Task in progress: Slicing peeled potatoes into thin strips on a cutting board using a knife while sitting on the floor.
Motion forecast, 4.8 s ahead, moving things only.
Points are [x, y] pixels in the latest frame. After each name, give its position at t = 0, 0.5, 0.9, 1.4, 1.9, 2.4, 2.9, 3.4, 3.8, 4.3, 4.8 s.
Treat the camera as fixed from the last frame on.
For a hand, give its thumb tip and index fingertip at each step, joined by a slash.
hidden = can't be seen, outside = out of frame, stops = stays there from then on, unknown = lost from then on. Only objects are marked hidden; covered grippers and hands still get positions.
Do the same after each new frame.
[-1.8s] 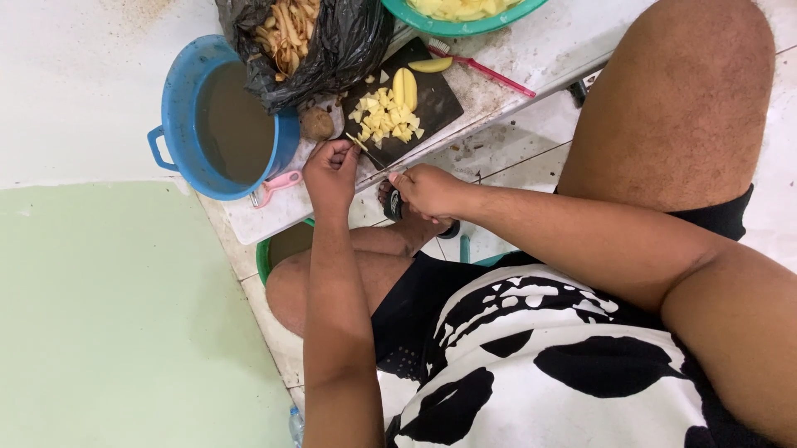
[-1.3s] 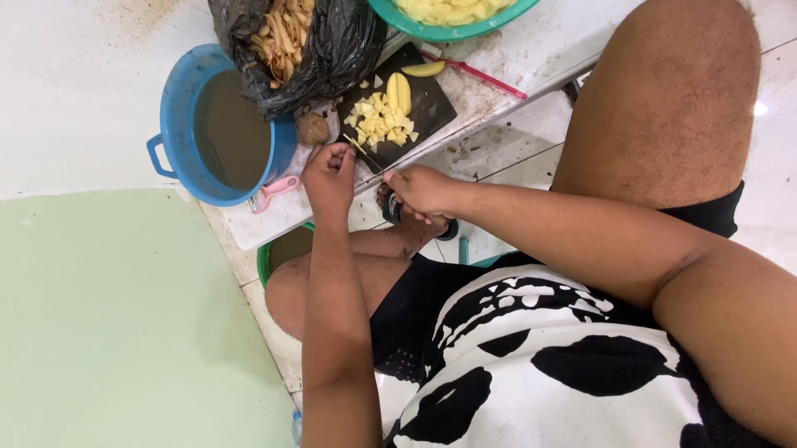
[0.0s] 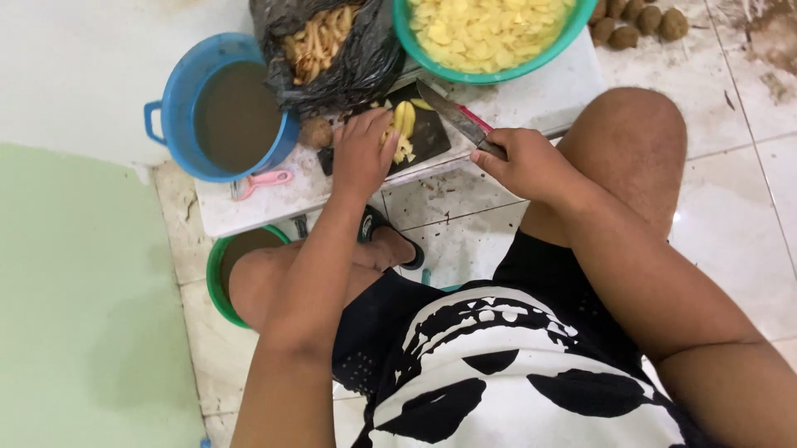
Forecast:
kitchen knife: [461, 121] [441, 110] [431, 105] [418, 156] [396, 150] [391, 181] [380, 179] stops
peeled potato wedge: [400, 117] [395, 102] [392, 90] [330, 145] [335, 155] [344, 149] [349, 148] [353, 151] [355, 143] [356, 149] [356, 142]
pile of chopped potato pieces: [398, 146] [398, 146] [398, 146] [398, 146] [390, 121] stops
left hand: [397, 132]/[390, 114] [386, 102]/[387, 96] [391, 99]/[391, 95] [332, 154]/[331, 143] [339, 159]/[330, 149] [348, 161]/[339, 147] [350, 161]/[342, 157] [355, 158]/[352, 149] [348, 150]/[353, 135] [353, 158]/[354, 143] [348, 151]/[354, 132]
right hand: [478, 158]/[485, 153] [460, 148]/[471, 157] [452, 142]/[461, 153] [434, 172]/[433, 188] [416, 178]/[412, 188] [410, 188]/[401, 211] [398, 204]/[396, 224] stops

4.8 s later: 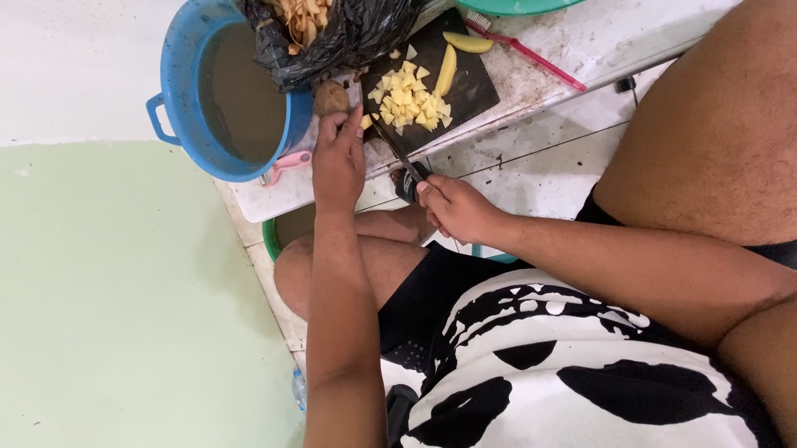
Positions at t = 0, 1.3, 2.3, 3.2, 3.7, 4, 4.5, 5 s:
kitchen knife: [402, 157] [399, 160] [393, 152] [395, 160] [388, 150] [391, 158] [388, 155] [386, 149]
left hand: [359, 131]/[363, 106] [363, 132]/[358, 109] [359, 131]/[353, 108] [360, 132]/[354, 115] stops
right hand: [427, 188]/[426, 211] [427, 189]/[420, 209] [419, 176]/[411, 194] [419, 184]/[416, 206] [408, 170]/[406, 194] [412, 183]/[410, 203] [408, 178]/[408, 200] [404, 165]/[404, 190]

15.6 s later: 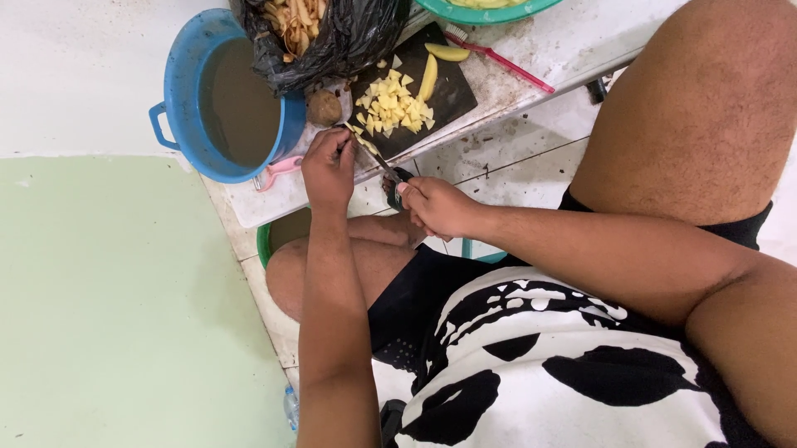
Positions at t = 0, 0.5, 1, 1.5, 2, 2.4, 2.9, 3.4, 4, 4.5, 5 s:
kitchen knife: [386, 168] [386, 157] [387, 169] [378, 156] [400, 146] [431, 131] [438, 127] [454, 126] [448, 125] [439, 129] [388, 159]
peeled potato wedge: [351, 134] [351, 133] [349, 136] [351, 136] [360, 139] [385, 141] [389, 137] [391, 135] hidden hidden [354, 137]
left hand: [351, 142]/[351, 134] [350, 138]/[349, 131] [351, 141]/[350, 135] [351, 137]/[351, 135] [358, 146]/[347, 113] [386, 148]/[386, 112] [389, 145]/[392, 106] [391, 141]/[391, 99] [359, 135]/[339, 107] [363, 139]/[353, 108] [352, 143]/[349, 135]
right hand: [411, 188]/[409, 212] [409, 179]/[406, 198] [413, 189]/[410, 213] [405, 177]/[398, 196] [407, 167]/[418, 174] [449, 164]/[457, 138] [464, 162]/[470, 138] [492, 157]/[493, 134] [488, 159]/[489, 141] [477, 161]/[477, 146] [410, 184]/[401, 201]

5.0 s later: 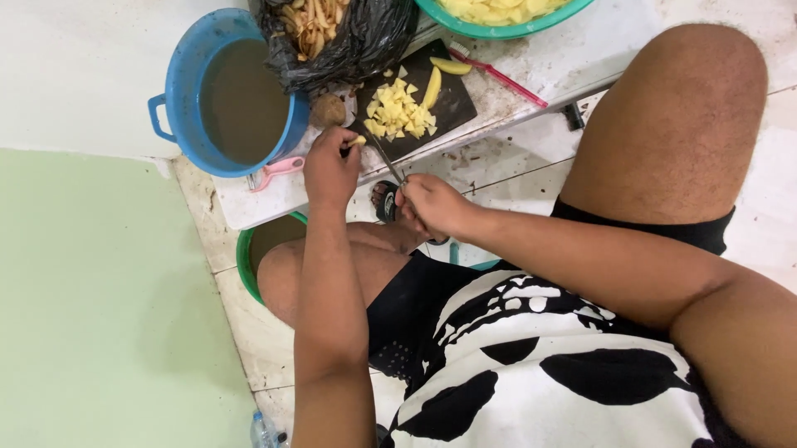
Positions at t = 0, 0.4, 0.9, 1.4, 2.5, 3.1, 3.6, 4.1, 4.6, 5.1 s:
right hand: [409, 189]/[399, 205] [419, 189]/[420, 211] [416, 189]/[417, 208] [415, 193]/[418, 208] [413, 194]/[417, 207] [414, 187]/[417, 205] [414, 198]/[419, 211] [406, 187]/[410, 204] [414, 196]/[420, 210] [411, 196]/[417, 211]

